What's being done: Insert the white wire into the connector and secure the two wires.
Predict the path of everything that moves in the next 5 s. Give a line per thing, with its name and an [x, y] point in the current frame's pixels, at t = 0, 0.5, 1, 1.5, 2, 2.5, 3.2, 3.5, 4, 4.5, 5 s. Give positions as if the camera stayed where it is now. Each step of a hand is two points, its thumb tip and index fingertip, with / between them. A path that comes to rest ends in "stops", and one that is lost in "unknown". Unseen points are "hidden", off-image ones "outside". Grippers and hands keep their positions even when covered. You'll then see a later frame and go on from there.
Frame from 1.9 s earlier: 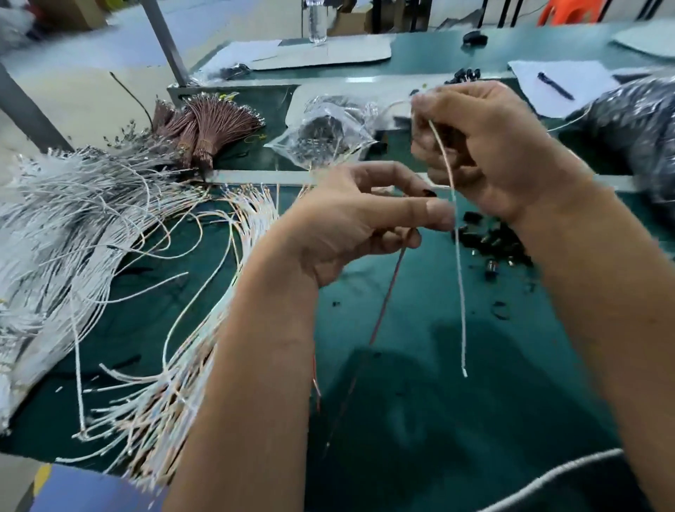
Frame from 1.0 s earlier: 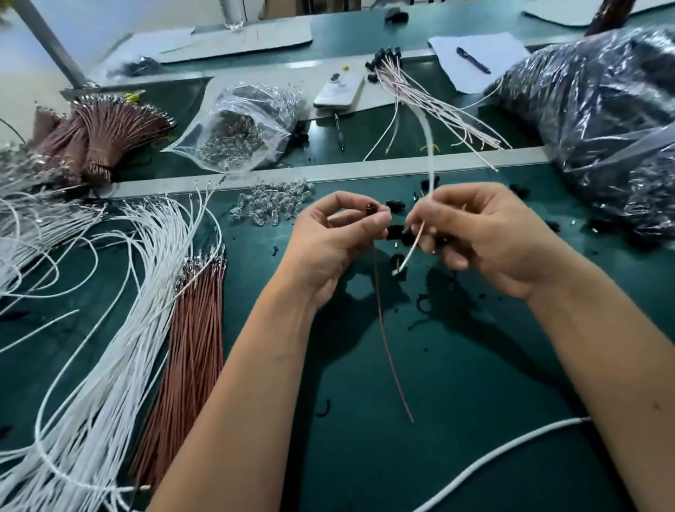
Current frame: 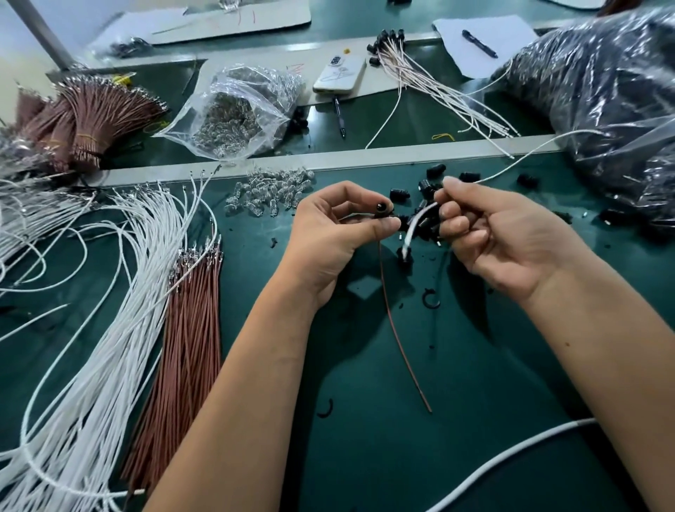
white wire: [496, 175] [488, 173] [498, 130] [498, 136] [490, 151] [491, 148] [485, 155] [490, 156] [492, 154] stops
brown wire: [390, 317] [391, 317] [388, 312] [387, 321] [386, 323] [386, 324] [330, 308] [339, 308] [345, 309] [348, 309] [354, 302]
black connector: [382, 209] [375, 204] [382, 216] [396, 227] [397, 225] [398, 223] [397, 210] [402, 205] [407, 203] [409, 203] [420, 198]
left hand: [400, 233]/[387, 212] [391, 225]/[378, 209] [394, 240]/[384, 217] [404, 248]/[399, 226] [403, 246]/[399, 224] [403, 243]/[401, 219] [401, 230]/[388, 204] [405, 224]/[391, 205] [410, 222]/[396, 203] [409, 219]/[396, 204] [418, 229]/[405, 196]
right hand: [443, 181]/[441, 199] [398, 241]/[446, 272] [433, 172]/[435, 188] [428, 172]/[433, 196] [427, 177]/[430, 199] [421, 185]/[428, 205] [419, 195]/[429, 215] [424, 188]/[433, 208] [424, 189]/[431, 207] [419, 190]/[429, 210] [434, 180]/[445, 203]

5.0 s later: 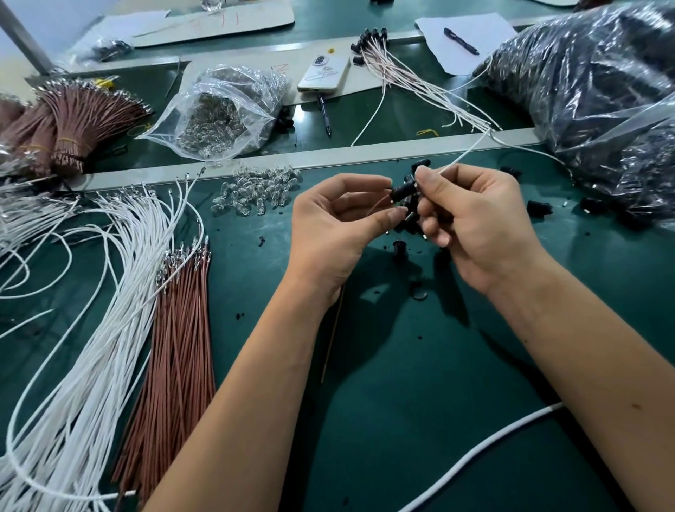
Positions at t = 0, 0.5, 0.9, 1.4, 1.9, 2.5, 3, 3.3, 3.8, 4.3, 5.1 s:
white wire: [475, 145] [470, 138] [474, 138] [460, 134] [357, 195] [376, 218] [393, 298] [406, 312] [427, 321] [419, 320] [432, 319]
brown wire: [342, 296] [355, 301] [350, 300] [377, 311] [365, 276] [379, 252] [368, 255] [354, 285] [362, 296] [364, 280] [373, 285]
black connector: [403, 191] [402, 210] [398, 200] [402, 203] [337, 150] [366, 129] [318, 144] [343, 167] [387, 183] [392, 176] [399, 181]
left hand: [403, 221]/[388, 189] [410, 225]/[401, 211] [401, 215]/[390, 208] [401, 214]/[395, 201] [349, 163]/[350, 164] [379, 139]/[369, 137] [330, 152]/[323, 149] [356, 181]/[348, 171] [398, 199]/[384, 182] [399, 201]/[383, 179] [398, 184]/[395, 170]
right hand: [417, 173]/[428, 194] [424, 164]/[428, 195] [422, 164]/[432, 191] [404, 169]/[408, 203] [370, 247]/[383, 255] [369, 206]/[376, 239] [371, 278]/[388, 314] [363, 278]/[373, 301] [381, 223]/[381, 246] [381, 206]/[389, 222] [385, 210]/[386, 215]

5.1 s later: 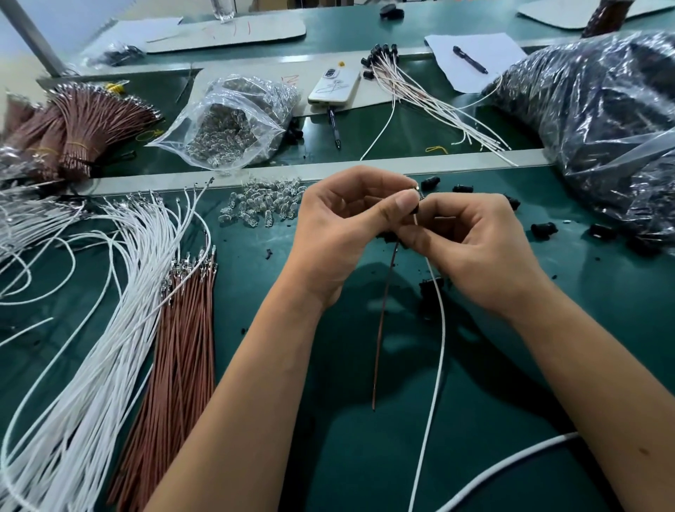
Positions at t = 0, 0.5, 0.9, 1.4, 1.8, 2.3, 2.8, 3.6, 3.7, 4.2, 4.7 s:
white wire: [443, 343] [452, 343] [440, 341] [438, 336] [436, 337] [438, 338] [453, 341] [465, 319] [469, 296] [416, 226] [461, 307]
brown wire: [384, 306] [390, 306] [398, 304] [397, 300] [401, 301] [419, 296] [422, 276] [416, 231] [403, 232] [347, 235] [421, 314]
black connector: [413, 203] [406, 205] [398, 210] [406, 200] [408, 197] [406, 197] [391, 209] [341, 174] [311, 168] [265, 170] [395, 217]
left hand: [412, 205]/[410, 192] [398, 203]/[399, 181] [396, 208]/[394, 200] [405, 212]/[401, 198] [411, 211]/[404, 191] [412, 207]/[392, 203] [391, 198]/[372, 199] [332, 168]/[321, 170] [299, 161]/[298, 161] [257, 162]/[254, 166] [396, 208]/[382, 206]
right hand: [397, 230]/[398, 235] [397, 232]/[399, 234] [399, 228]/[406, 227] [403, 220]/[404, 218] [411, 213]/[407, 212] [412, 215]/[401, 216] [402, 219]/[391, 226] [420, 226]/[411, 223] [423, 242]/[416, 242] [448, 200]/[446, 207] [401, 227]/[400, 226]

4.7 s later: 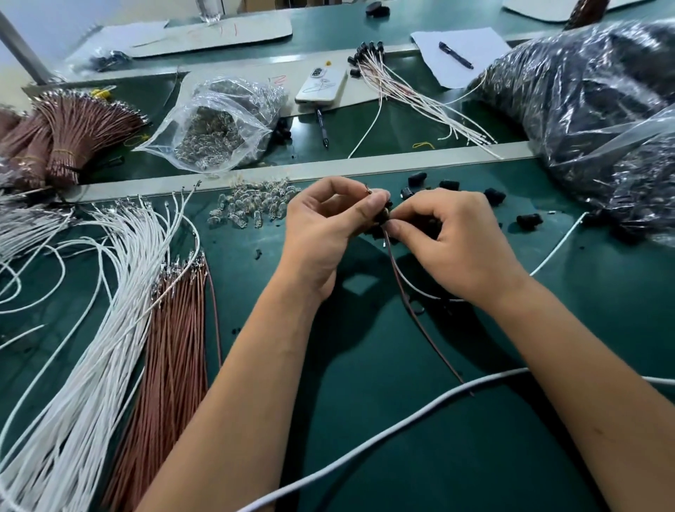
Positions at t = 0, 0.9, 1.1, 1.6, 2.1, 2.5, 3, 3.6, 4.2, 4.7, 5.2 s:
white wire: [448, 300] [527, 278] [524, 277] [524, 277] [530, 277] [536, 283] [541, 285] [550, 297] [556, 306] [558, 310] [538, 288]
brown wire: [409, 308] [412, 310] [410, 310] [405, 307] [399, 308] [400, 309] [403, 307] [406, 310] [419, 308] [427, 304] [419, 305]
black connector: [381, 213] [381, 215] [379, 215] [383, 205] [384, 203] [387, 204] [388, 204] [379, 213] [378, 206] [379, 211] [377, 200]
left hand: [382, 204]/[368, 202] [383, 218]/[363, 208] [382, 216]/[362, 205] [390, 222]/[372, 200] [393, 222]/[374, 203] [393, 222]/[372, 207] [392, 221]/[370, 208] [381, 211]/[362, 205] [370, 200]/[363, 191] [383, 217]/[361, 199] [378, 218]/[359, 195]

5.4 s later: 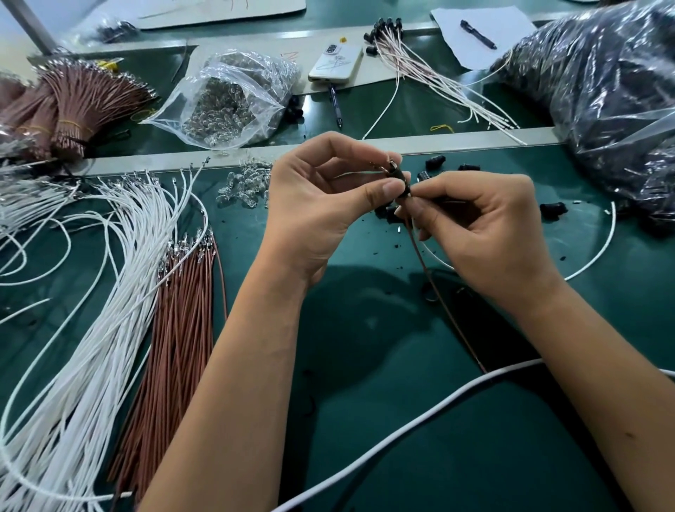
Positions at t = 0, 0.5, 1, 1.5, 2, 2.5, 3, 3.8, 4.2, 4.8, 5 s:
white wire: [570, 278] [577, 277] [582, 279] [586, 283] [586, 281] [585, 281] [581, 287] [571, 287] [576, 286] stops
brown wire: [437, 290] [431, 285] [434, 285] [440, 284] [427, 283] [437, 279] [436, 277] [431, 272] [436, 274] [439, 271] [439, 268]
left hand: [398, 198]/[379, 171] [401, 200]/[385, 170] [400, 200]/[381, 179] [397, 201]/[375, 177] [405, 206]/[381, 179] [407, 209]/[386, 182] [406, 212]/[388, 186] [401, 216]/[382, 193] [405, 211]/[378, 191] [408, 207]/[380, 190] [398, 202]/[369, 182]
right hand: [405, 199]/[403, 200] [405, 199]/[412, 190] [405, 204]/[408, 198] [402, 206]/[409, 199] [402, 209]/[409, 200] [407, 209]/[410, 205] [407, 204]/[408, 203] [404, 206]/[404, 202] [405, 203]/[408, 204] [406, 207]/[409, 206] [404, 207]/[412, 212]

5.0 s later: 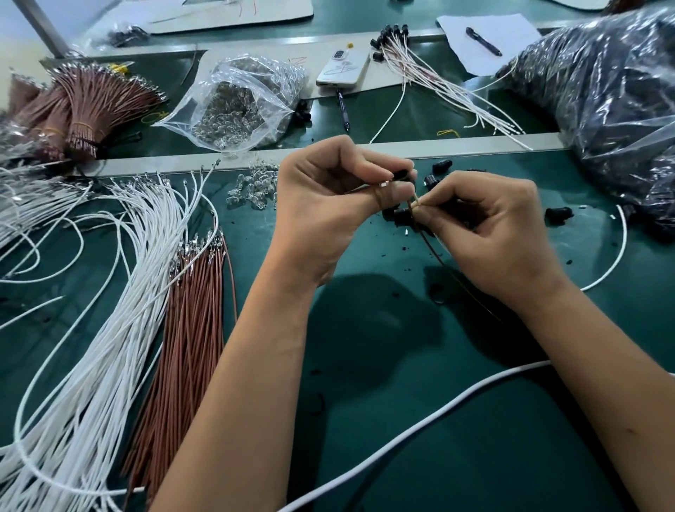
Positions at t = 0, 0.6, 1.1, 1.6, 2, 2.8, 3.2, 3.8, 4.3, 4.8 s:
white wire: [585, 288] [594, 304] [579, 298] [564, 288] [561, 285] [587, 296] [589, 292] [590, 291] [582, 277] [575, 275]
brown wire: [448, 269] [437, 260] [421, 248] hidden hidden [454, 290] [447, 290] [442, 291] [453, 273] [448, 253]
black connector: [404, 178] [402, 189] [394, 184] [401, 178] [403, 175] [426, 180] [431, 175] [430, 175] [423, 184] [421, 186]
left hand: [407, 204]/[380, 185] [409, 211]/[384, 194] [403, 201]/[380, 191] [416, 198]/[403, 174] [404, 200]/[403, 168] [422, 220]/[410, 197] [423, 219]/[413, 202] [422, 224]/[410, 205] [421, 210]/[416, 202] [413, 211]/[408, 199]
right hand: [413, 210]/[420, 215] [413, 205]/[416, 216] [408, 208]/[415, 216] [412, 200]/[421, 208] [410, 202]/[420, 208] [419, 187]/[425, 186] [427, 182]/[428, 181] [421, 190]/[426, 183] [412, 200]/[419, 178] [410, 200]/[415, 176]

